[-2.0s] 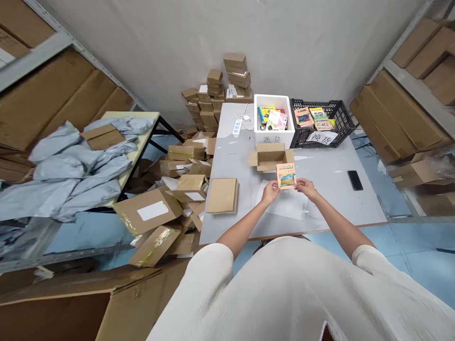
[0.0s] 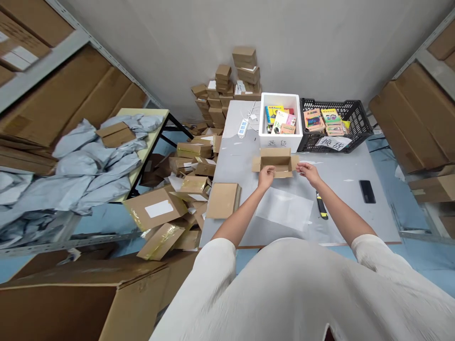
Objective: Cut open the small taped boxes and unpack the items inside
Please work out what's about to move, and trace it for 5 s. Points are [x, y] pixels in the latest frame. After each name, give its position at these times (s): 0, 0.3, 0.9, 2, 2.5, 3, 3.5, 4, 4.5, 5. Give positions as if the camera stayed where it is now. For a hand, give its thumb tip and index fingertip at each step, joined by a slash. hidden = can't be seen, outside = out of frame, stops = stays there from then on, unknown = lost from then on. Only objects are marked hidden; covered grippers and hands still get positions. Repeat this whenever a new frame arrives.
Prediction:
small open cardboard box: [275, 163] [275, 163] [275, 163] [275, 163] [275, 165] [276, 167] [273, 166] [239, 171] [184, 159] hidden
translucent plastic wrapping bag: [284, 208] [285, 209] [283, 210] [280, 164] [276, 168] [278, 168] [274, 168] [242, 170] [192, 159] hidden
left hand: [272, 173]/[275, 169] [270, 196]/[272, 193] [282, 209]/[280, 203] [275, 169]/[281, 163] [266, 173]/[268, 167] unknown
right hand: [297, 168]/[297, 166] [297, 197]/[297, 194] [278, 210]/[278, 208] [284, 164]/[280, 163] [280, 167]/[277, 164] [294, 162]/[289, 165] [290, 165]/[285, 169] [258, 167]/[257, 170] [208, 166]/[216, 158] [220, 185]/[224, 179]

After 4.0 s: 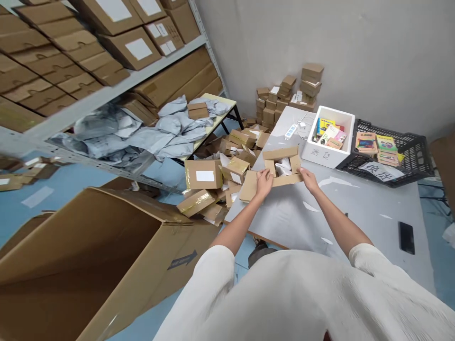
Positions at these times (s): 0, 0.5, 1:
small open cardboard box: [282, 166] [250, 143] hidden
translucent plastic wrapping bag: [283, 167] [248, 144] hidden
left hand: [271, 173]/[271, 169] [236, 155]/[233, 150] [238, 172]/[238, 167]
right hand: [300, 168]/[295, 171] [260, 153]/[265, 149] [259, 173]/[263, 169]

